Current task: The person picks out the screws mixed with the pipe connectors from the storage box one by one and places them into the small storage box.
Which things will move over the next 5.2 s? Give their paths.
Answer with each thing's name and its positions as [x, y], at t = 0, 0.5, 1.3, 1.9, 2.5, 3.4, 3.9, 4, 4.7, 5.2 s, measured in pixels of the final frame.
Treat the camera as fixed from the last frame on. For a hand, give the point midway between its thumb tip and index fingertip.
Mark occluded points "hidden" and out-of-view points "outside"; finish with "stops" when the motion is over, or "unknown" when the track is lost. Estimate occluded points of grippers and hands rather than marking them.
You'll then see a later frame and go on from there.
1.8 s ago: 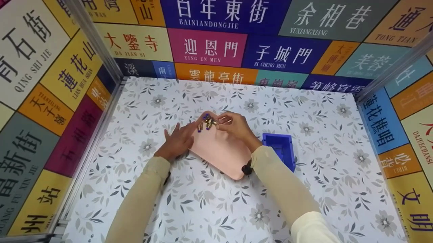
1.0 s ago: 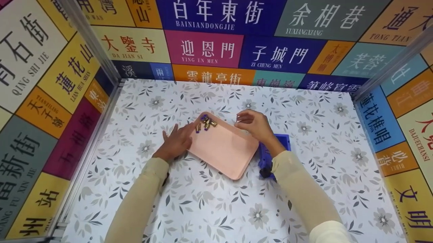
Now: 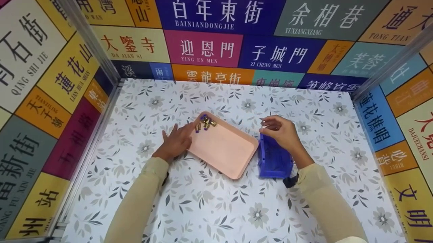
small dark screw: [262, 126] [270, 133] [277, 139] [278, 140] hidden hidden hidden hidden hidden hidden
right hand: [265, 122] [273, 129] [281, 135] [281, 136] [282, 137] [281, 137] [278, 135] [276, 134] [257, 128] [243, 124]

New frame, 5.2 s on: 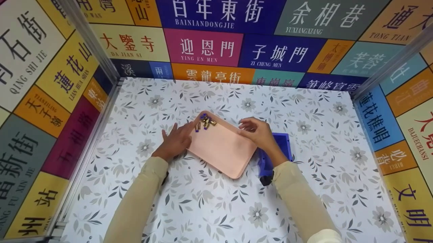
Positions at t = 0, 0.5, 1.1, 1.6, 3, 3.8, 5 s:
right hand: [243, 123] [228, 123] [216, 120] [209, 122] [203, 123] stops

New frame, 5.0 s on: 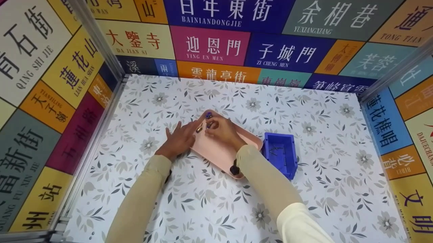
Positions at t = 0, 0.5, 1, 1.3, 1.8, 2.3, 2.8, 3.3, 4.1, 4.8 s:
small dark screw: hidden hidden [214, 126] [218, 126] [229, 121] [242, 120] [256, 123] [268, 128] [280, 140] [281, 142]
right hand: [210, 124] [213, 124] [218, 123] [222, 121] [233, 119] [245, 118] [259, 120] [272, 125] [284, 136] [284, 139]

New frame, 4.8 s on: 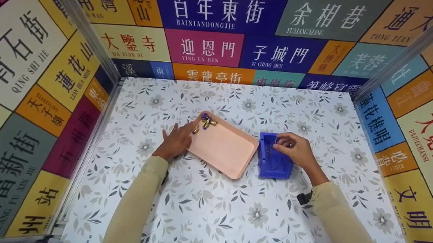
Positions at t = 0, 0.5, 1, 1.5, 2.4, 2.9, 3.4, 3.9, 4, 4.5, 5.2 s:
right hand: [279, 138] [279, 139] [276, 137] [258, 131] [223, 118] [211, 117] [206, 121] [204, 122] [204, 122] [200, 124] [204, 127]

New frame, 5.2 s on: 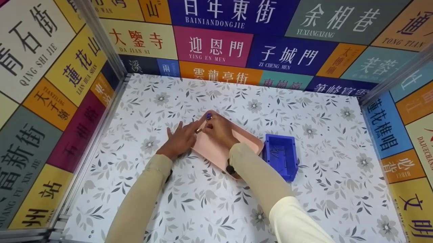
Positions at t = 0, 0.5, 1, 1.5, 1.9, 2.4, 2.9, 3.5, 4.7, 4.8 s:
small dark screw: hidden hidden hidden hidden hidden hidden [229, 113] [254, 114] [280, 137] [280, 137]
right hand: [209, 126] [212, 127] [212, 127] [214, 127] [216, 125] [220, 119] [235, 112] [262, 113] [288, 136] [288, 136]

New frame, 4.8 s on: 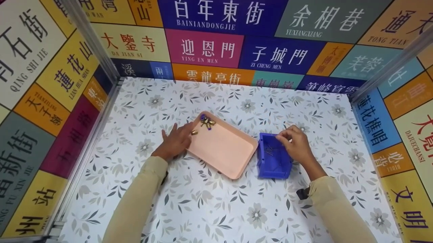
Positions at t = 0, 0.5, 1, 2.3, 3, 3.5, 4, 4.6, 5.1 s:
right hand: [281, 134] [281, 136] [279, 136] [233, 123] [213, 122] [209, 122] [207, 122] [207, 125] [209, 129]

